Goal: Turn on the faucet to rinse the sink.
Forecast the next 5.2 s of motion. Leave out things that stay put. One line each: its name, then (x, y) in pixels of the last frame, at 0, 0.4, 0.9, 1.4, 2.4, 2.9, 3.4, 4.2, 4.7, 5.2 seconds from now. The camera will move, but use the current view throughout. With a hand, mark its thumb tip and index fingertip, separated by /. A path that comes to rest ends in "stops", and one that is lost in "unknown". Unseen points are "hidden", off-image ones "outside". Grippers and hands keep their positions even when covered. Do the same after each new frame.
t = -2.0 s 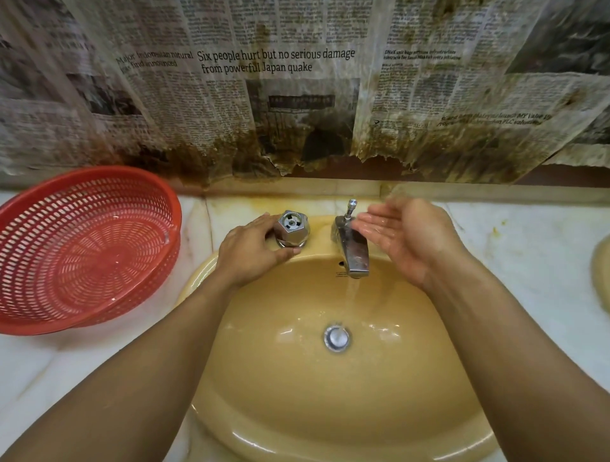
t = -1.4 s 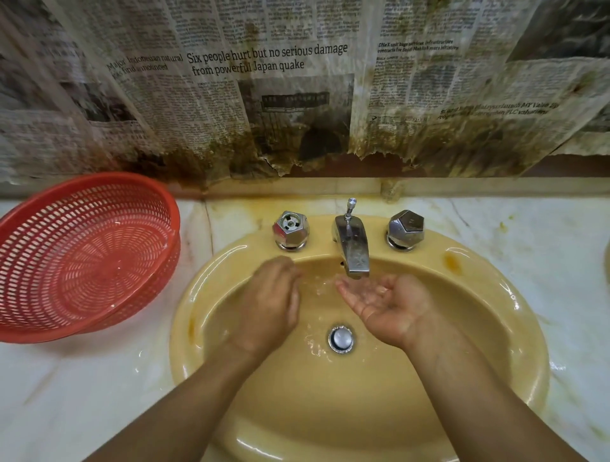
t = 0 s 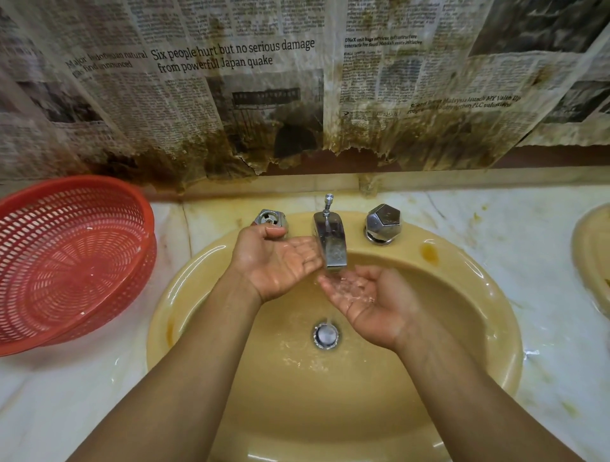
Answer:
left hand: (294, 227)/(333, 237) (300, 231)/(341, 238) (302, 209)/(332, 232) (304, 171)/(322, 204) (279, 186)/(299, 221) (275, 211)/(282, 208) (264, 209)/(284, 216) (261, 200)/(284, 211) (269, 252)/(251, 219) (263, 271)/(244, 227)
right hand: (350, 273)/(330, 275) (370, 206)/(345, 221) (365, 267)/(344, 273) (388, 247)/(363, 261) (368, 273)/(342, 280) (339, 185)/(309, 199) (372, 257)/(353, 257) (332, 185)/(314, 202) (343, 262)/(315, 268) (335, 254)/(306, 259)

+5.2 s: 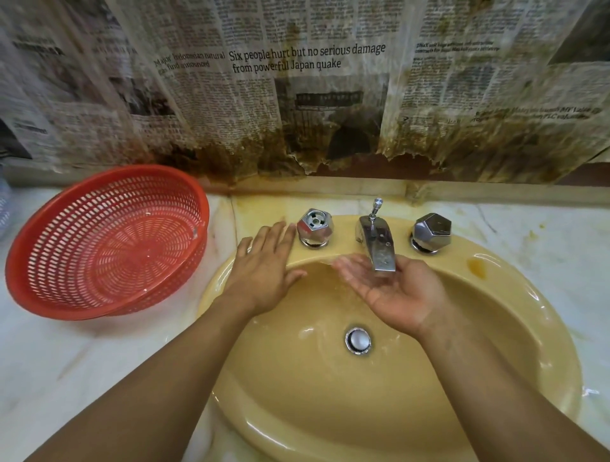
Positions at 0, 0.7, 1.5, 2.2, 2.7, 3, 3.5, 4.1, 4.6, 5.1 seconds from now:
left hand: (304, 268)/(289, 224) (263, 288)/(249, 245) (289, 279)/(285, 226) (273, 282)/(264, 237) (227, 327)/(215, 286) (258, 293)/(246, 252) (240, 310)/(227, 269) (244, 309)/(232, 268) (253, 303)/(234, 256) (235, 342)/(216, 301)
right hand: (381, 259)/(350, 261) (384, 288)/(356, 282) (362, 272)/(334, 269) (339, 283)/(317, 278) (394, 303)/(372, 298) (284, 257)/(263, 259) (390, 284)/(371, 279) (327, 288)/(306, 294) (371, 278)/(351, 273) (328, 281)/(307, 286)

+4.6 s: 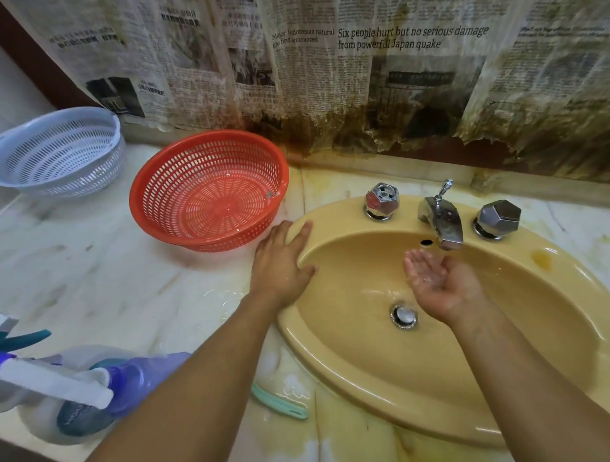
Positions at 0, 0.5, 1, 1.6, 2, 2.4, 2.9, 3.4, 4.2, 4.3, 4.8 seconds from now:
left hand: (316, 262)/(305, 218) (299, 291)/(286, 253) (298, 286)/(288, 244) (305, 322)/(281, 272) (323, 357)/(323, 315) (326, 383)/(330, 340) (338, 393)/(335, 344) (419, 444)/(395, 384) (400, 433)/(367, 364) (459, 451)/(405, 392) (429, 446)/(402, 373)
right hand: (431, 253)/(411, 247) (393, 247)/(373, 248) (415, 256)/(397, 253) (441, 264)/(416, 264) (426, 262)/(405, 259) (383, 290)/(370, 307) (429, 265)/(408, 264) (491, 348)/(471, 365) (469, 312)/(449, 318) (486, 350)/(461, 364) (609, 404)/(578, 421)

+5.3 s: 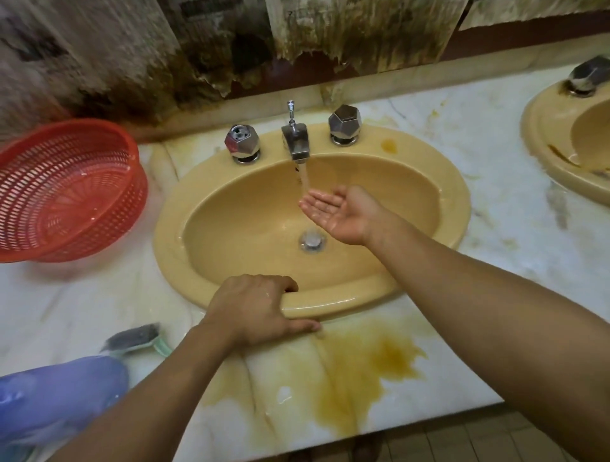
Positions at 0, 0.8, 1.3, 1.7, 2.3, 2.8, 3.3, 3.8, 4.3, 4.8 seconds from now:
left hand: (321, 324)/(296, 284) (364, 314)/(337, 292) (291, 196)/(301, 196) (333, 188)/(345, 180) (277, 211)/(299, 214) (296, 188)/(314, 181) (389, 180)/(413, 199) (284, 203)/(300, 202) (376, 168)/(402, 173) (297, 193)/(313, 189)
right hand: (330, 192)/(308, 197) (378, 232)/(366, 245) (462, 259)/(466, 247) (449, 277)/(461, 260) (409, 251)/(470, 234) (400, 249)/(463, 239) (420, 219)/(468, 182) (438, 226)/(482, 195) (433, 219)/(468, 180) (435, 209)/(455, 162)

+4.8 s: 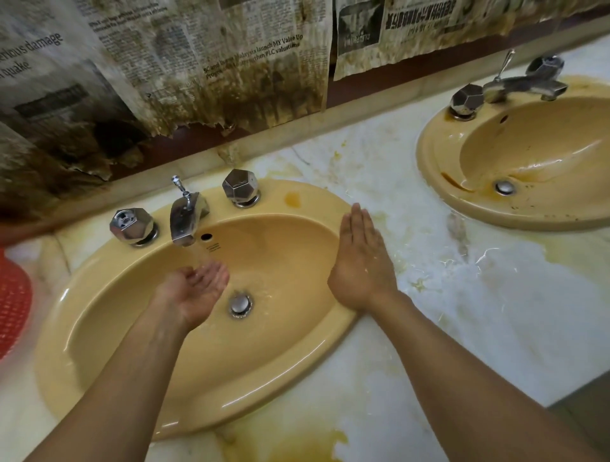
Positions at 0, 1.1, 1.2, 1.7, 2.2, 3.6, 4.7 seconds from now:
left hand: (200, 269)/(218, 262) (197, 267)/(216, 254) (193, 268)/(209, 254) (236, 234)/(255, 223) (204, 273)/(217, 263) (214, 258)/(223, 244) (189, 310)/(200, 308)
right hand: (343, 260)/(354, 210) (342, 254)/(351, 208) (343, 264)/(356, 218) (317, 224)/(338, 191) (293, 214)/(326, 183) (280, 194)/(292, 171) (280, 214)/(275, 181)

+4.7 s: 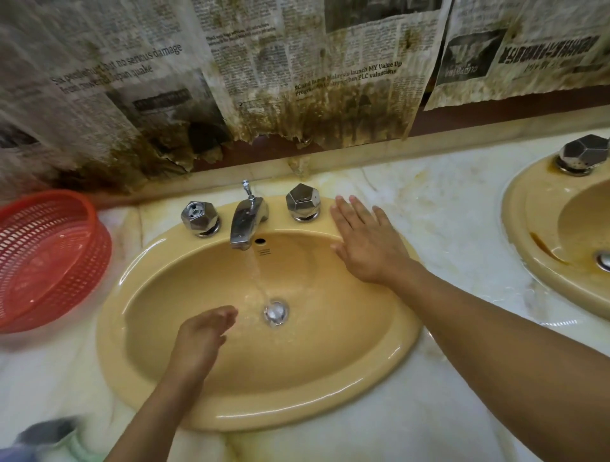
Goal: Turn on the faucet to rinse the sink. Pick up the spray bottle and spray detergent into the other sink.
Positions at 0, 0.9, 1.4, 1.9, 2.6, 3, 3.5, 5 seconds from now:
purple spray bottle: (17, 455) (17, 455) (17, 455) (17, 455) (17, 455) (17, 455) (17, 455) outside
green-handled scrub brush: (69, 438) (69, 438) (69, 438) (69, 438) (69, 438) (69, 438) (69, 438) outside
left hand: (229, 309)/(239, 310) (173, 363)/(179, 374) (172, 361)/(174, 374) (170, 361)/(169, 376) (154, 440)/(169, 411) outside outside outside
right hand: (334, 237)/(337, 202) (293, 211)/(270, 195) (283, 213)/(296, 199) (280, 194)/(300, 191) (268, 397)/(292, 327) outside/(320, 427) outside outside

